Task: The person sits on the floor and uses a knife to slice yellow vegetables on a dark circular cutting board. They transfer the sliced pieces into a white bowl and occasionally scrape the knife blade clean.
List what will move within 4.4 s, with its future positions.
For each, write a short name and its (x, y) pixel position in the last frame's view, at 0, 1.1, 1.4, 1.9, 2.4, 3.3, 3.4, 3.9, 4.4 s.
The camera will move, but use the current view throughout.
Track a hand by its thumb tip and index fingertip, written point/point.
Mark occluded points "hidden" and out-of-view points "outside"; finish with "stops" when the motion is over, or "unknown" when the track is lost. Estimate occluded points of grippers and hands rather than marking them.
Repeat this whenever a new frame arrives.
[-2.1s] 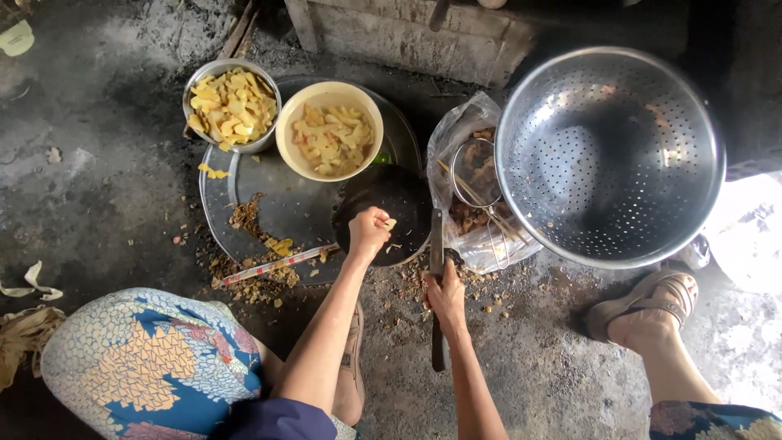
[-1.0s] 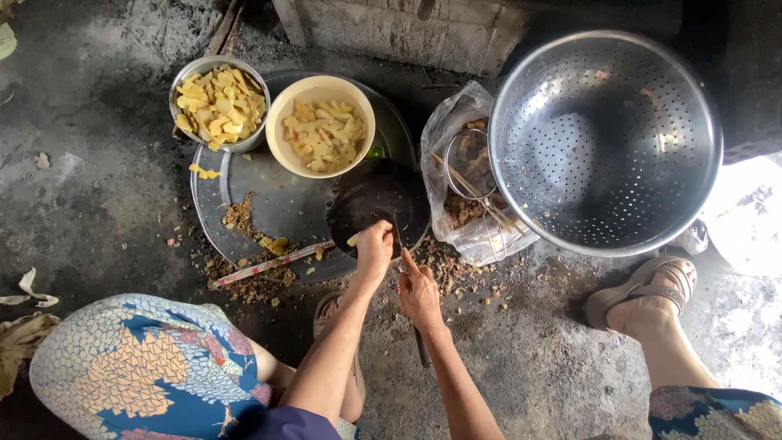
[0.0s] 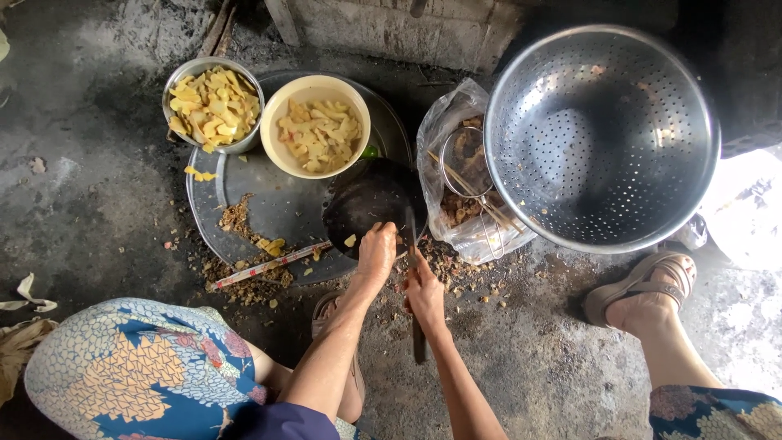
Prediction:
right hand: (411, 268)/(411, 250) (402, 271)/(399, 243) (413, 270)/(413, 243) (409, 282)/(406, 258) (412, 285)/(407, 261) (412, 286)/(408, 261) (412, 286)/(408, 261) (412, 282)/(405, 257) (409, 273)/(403, 253)

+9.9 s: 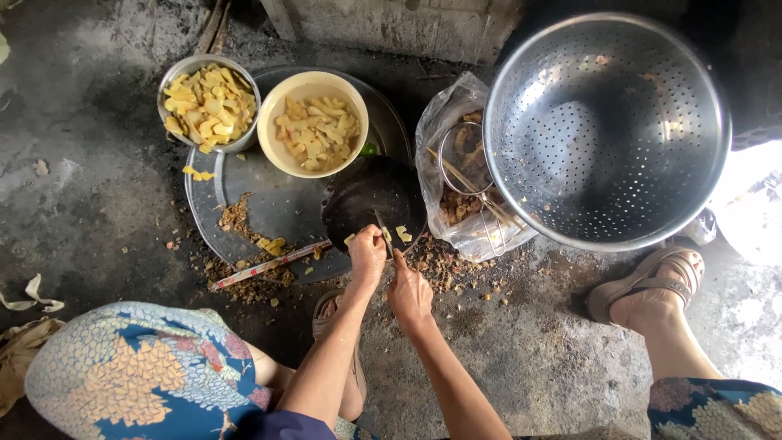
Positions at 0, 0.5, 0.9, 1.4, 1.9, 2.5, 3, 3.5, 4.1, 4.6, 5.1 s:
long knife with dark handle: (396, 264) (388, 256) (388, 255) (399, 281) (399, 276) (412, 275) (415, 274) (432, 269) (435, 262) (434, 261) (429, 257)
thin yellow ginger slices: (403, 233) (403, 233) (403, 233) (403, 233) (403, 233) (403, 233) (403, 233) (403, 233) (403, 227) (403, 228) (319, 146)
left hand: (380, 239)/(383, 237) (376, 234)/(377, 223) (380, 232)/(379, 219) (382, 235)/(383, 230) (386, 239)/(389, 233) (386, 229)/(387, 228) (399, 237)/(398, 226) (372, 222)/(377, 222) (409, 238)/(397, 231) (402, 232)/(400, 235) (316, 126)/(313, 123)
right hand: (399, 277)/(393, 251) (390, 270)/(395, 241) (383, 268)/(392, 243) (378, 271)/(402, 234) (378, 263)/(401, 232) (408, 245)/(399, 250) (415, 244)/(400, 248) (436, 235)/(418, 223) (437, 238)/(423, 227) (433, 235)/(422, 225) (428, 237)/(415, 227)

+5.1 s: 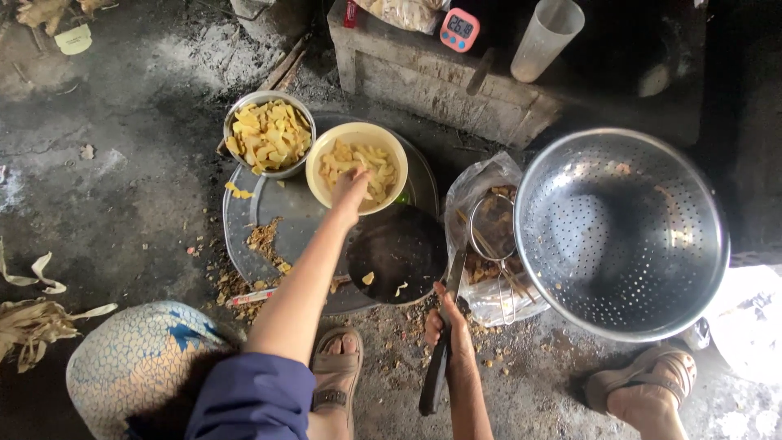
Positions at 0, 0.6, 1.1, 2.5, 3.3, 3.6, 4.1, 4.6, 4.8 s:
long knife with dark handle: (447, 318) (435, 312) (431, 310) (442, 304) (441, 317) (442, 316) (421, 329) stops
knobby peeled ginger root: hidden hidden hidden (327, 188) (331, 203) (332, 204) (366, 231) (413, 278) (414, 280)
left hand: (368, 172)/(364, 169) (344, 180)/(326, 167) (346, 186)/(353, 181) (313, 185)/(316, 170) (308, 194)/(312, 189) (326, 205)/(320, 196) (368, 236)/(360, 227) (413, 295)/(412, 288) (421, 297)/(416, 292)
right hand: (451, 298)/(437, 285) (438, 285)/(428, 272) (434, 284)/(425, 271) (442, 283)/(432, 272) (446, 291)/(436, 278) (443, 292)/(433, 282) (414, 318)/(411, 313) (421, 325)/(426, 303) (415, 331)/(422, 302)

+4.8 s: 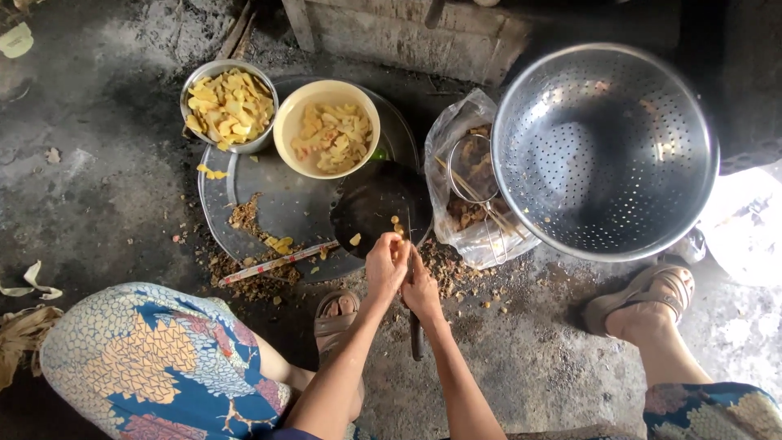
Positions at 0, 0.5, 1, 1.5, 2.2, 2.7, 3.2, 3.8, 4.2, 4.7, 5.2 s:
long knife with dark handle: (413, 275) (416, 278) (413, 279) (417, 269) (421, 272) (419, 270) (418, 270) (429, 257) (430, 255) (436, 256) (425, 266)
left hand: (407, 244)/(402, 240) (398, 240)/(393, 226) (398, 231)/(391, 222) (398, 232)/(392, 225) (387, 231)/(381, 224) (388, 224)/(377, 213) (388, 225)/(378, 213) (411, 232)/(387, 209) (415, 228)/(404, 213) (401, 221)/(392, 205) (389, 225)/(377, 215)
right hand: (407, 278)/(410, 250) (409, 272)/(410, 250) (403, 274)/(406, 249) (411, 271)/(414, 251) (418, 270)/(423, 260) (418, 270)/(417, 260) (417, 270)/(416, 260) (424, 252)/(426, 245) (423, 248)/(421, 253) (449, 244)/(430, 248) (427, 258)/(423, 252)

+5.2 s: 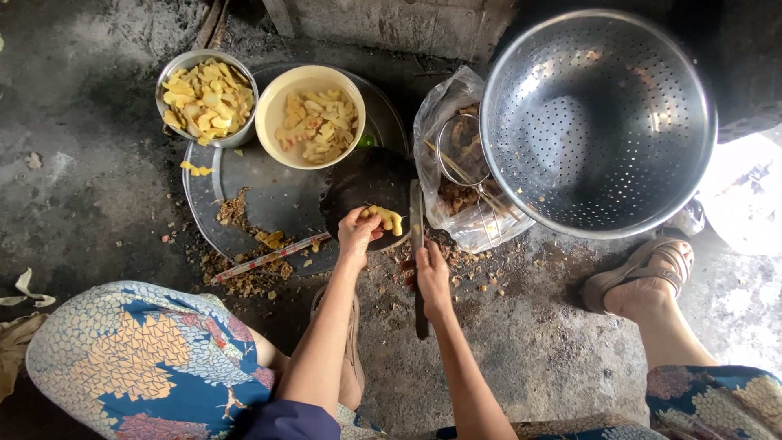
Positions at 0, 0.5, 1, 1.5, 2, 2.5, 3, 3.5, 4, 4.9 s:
long knife with dark handle: (418, 254) (403, 262) (400, 266) (423, 253) (439, 218) (442, 216) (437, 218) (438, 218) (427, 221) (424, 224)
knobby peeled ginger root: (386, 219) (380, 220) (383, 221) (391, 223) (401, 214) (398, 220) (396, 228) (397, 223) (385, 224) (381, 223)
left hand: (381, 215)/(368, 205) (361, 214)/(350, 211) (387, 230)/(374, 220) (396, 234)/(384, 221) (416, 232)/(393, 209) (413, 241)/(392, 199) (408, 249)/(397, 209) (413, 238)/(398, 207) (395, 219)/(383, 219) (394, 224)/(387, 222)
right hand: (419, 246)/(415, 240) (404, 261)/(400, 254) (400, 264)/(397, 256) (410, 247)/(409, 250) (419, 226)/(420, 220) (412, 229)/(414, 226) (406, 237)/(407, 236) (411, 232)/(411, 231) (403, 233)/(402, 235) (400, 237)/(403, 244)

